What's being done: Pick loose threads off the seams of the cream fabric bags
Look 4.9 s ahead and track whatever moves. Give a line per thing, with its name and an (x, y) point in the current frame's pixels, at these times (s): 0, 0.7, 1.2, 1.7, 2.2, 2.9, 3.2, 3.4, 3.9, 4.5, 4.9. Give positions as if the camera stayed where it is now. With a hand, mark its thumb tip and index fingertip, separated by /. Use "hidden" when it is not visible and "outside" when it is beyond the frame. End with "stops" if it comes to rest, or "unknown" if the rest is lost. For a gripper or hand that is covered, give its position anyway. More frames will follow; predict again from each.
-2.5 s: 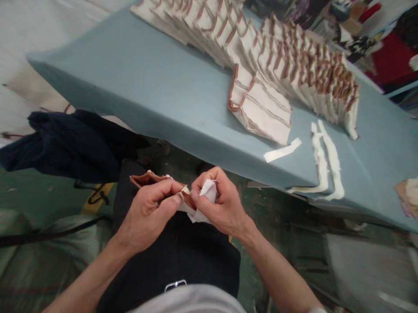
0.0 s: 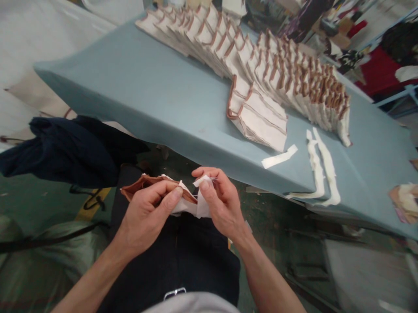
cream fabric bag with brown lining: (184, 200) (177, 202) (177, 203) (178, 203) (176, 204) (175, 205) (175, 204) (175, 204) (174, 204) (171, 205) (169, 198)
left hand: (184, 189)/(191, 201) (181, 181)/(171, 202) (175, 179)/(176, 200) (175, 183)/(179, 201) (175, 183)/(168, 205) (174, 184)/(163, 209) (174, 183)/(162, 210) (174, 184)/(165, 209) (172, 185)/(164, 209) (174, 192)/(174, 205) (171, 199)/(177, 207)
right hand: (200, 180)/(198, 184) (182, 190)/(180, 195) (183, 180)/(181, 188) (182, 184)/(187, 185) (181, 191)/(188, 195) (180, 186)/(184, 190) (181, 184)/(183, 189) (182, 183)/(185, 188) (180, 185)/(182, 189) (178, 184)/(180, 189) (176, 191)/(180, 191)

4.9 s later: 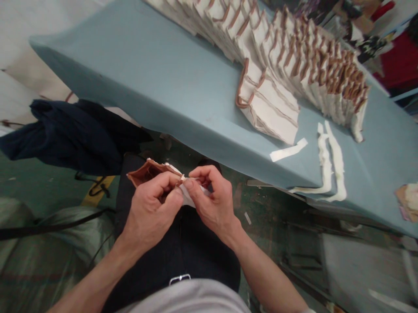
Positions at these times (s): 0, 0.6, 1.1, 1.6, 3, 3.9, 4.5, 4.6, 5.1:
cream fabric bag with brown lining: (178, 186) (180, 196) (190, 205) (183, 191) (199, 223) (176, 222) (175, 233) (178, 232) (183, 223)
left hand: (180, 187)/(186, 196) (177, 196)/(184, 209) (177, 184)/(178, 197) (185, 182)/(184, 200) (194, 179)/(183, 206) (166, 195)/(170, 206) (157, 206)/(180, 199) (157, 205)/(178, 198) (164, 198)/(185, 192)
right hand: (185, 179)/(188, 180) (181, 186)/(191, 197) (186, 167)/(192, 186) (179, 194)/(193, 196) (158, 223)/(163, 154) (159, 190)/(201, 203) (168, 186)/(196, 204) (168, 191)/(201, 203) (185, 171)/(189, 201)

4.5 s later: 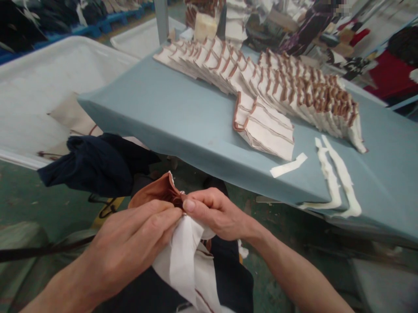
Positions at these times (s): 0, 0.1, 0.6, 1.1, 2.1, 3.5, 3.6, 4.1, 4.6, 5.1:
cream fabric bag with brown lining: (185, 245) (187, 244) (191, 237) (198, 235) (194, 234) (213, 239) (213, 238) (219, 229) (223, 229) (214, 229)
left hand: (170, 222)/(188, 215) (170, 221)/(186, 215) (175, 216)/(192, 210) (182, 213)/(192, 203) (187, 207)/(179, 228) (205, 245)/(184, 267) (200, 241)/(180, 265) (198, 205)/(201, 196) (211, 181)/(215, 191) (210, 193)/(201, 206)
right hand: (179, 205)/(202, 220) (179, 209)/(205, 219) (192, 192)/(195, 218) (199, 203)/(211, 215) (198, 216)/(202, 226) (220, 199)/(214, 207) (219, 197)/(215, 206) (212, 180)/(226, 198) unknown

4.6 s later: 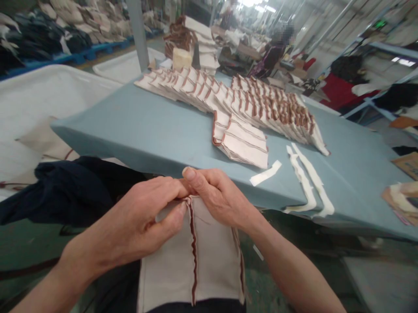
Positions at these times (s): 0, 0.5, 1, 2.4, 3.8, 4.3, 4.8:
cream fabric bag with brown lining: (193, 250) (185, 251) (176, 251) (163, 260) (178, 259) (180, 260) (172, 250)
left hand: (181, 202)/(186, 210) (182, 213)/(174, 228) (179, 210)/(172, 227) (177, 231)/(167, 246) (146, 238)/(174, 236) (155, 224)/(173, 207) unknown

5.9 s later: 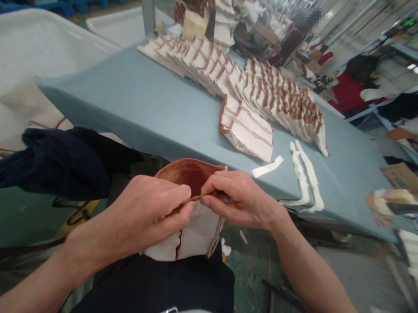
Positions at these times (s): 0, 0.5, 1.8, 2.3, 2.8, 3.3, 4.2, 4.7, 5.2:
cream fabric bag with brown lining: (188, 217) (193, 228) (197, 228) (193, 231) (189, 230) (185, 233) (192, 227) (203, 233) (207, 238)
left hand: (183, 201)/(166, 219) (162, 185)/(140, 211) (191, 194)/(190, 205) (179, 194)/(179, 205) (180, 197)/(175, 206) (175, 195)/(172, 204) (171, 193)/(177, 208) (174, 203)/(194, 209) (182, 208)/(205, 199)
right hand: (201, 197)/(208, 202) (209, 199)/(214, 201) (193, 199)/(203, 198) (193, 197)/(196, 201) (195, 193)/(191, 198) (187, 194)/(186, 198) (188, 199)/(196, 202) (189, 195)/(197, 208) (208, 186)/(212, 202)

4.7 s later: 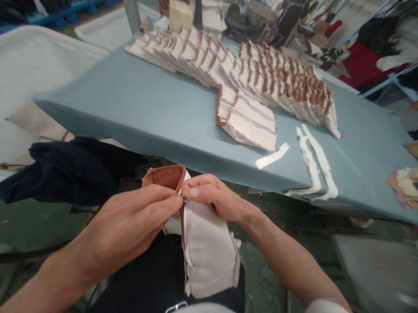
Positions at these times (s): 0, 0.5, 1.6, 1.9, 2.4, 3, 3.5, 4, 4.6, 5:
cream fabric bag with brown lining: (196, 235) (201, 240) (190, 248) (183, 236) (180, 233) (175, 242) (179, 238) (158, 240) (191, 240) (182, 231)
left hand: (165, 205)/(187, 209) (177, 209)/(199, 198) (185, 194)/(181, 201) (155, 194)/(177, 199) (183, 190)/(160, 221) (183, 212)/(153, 227) (170, 223)/(140, 249) (109, 181)/(108, 213) (175, 195)/(181, 208) (169, 194)/(170, 216)
right hand: (176, 197)/(191, 208) (195, 185)/(208, 201) (180, 208)/(199, 219) (174, 208)/(190, 214) (173, 206)/(198, 206) (173, 218)/(188, 220) (162, 216)/(190, 213) (204, 196)/(209, 202) (174, 193)/(199, 199) (179, 196)/(195, 202)

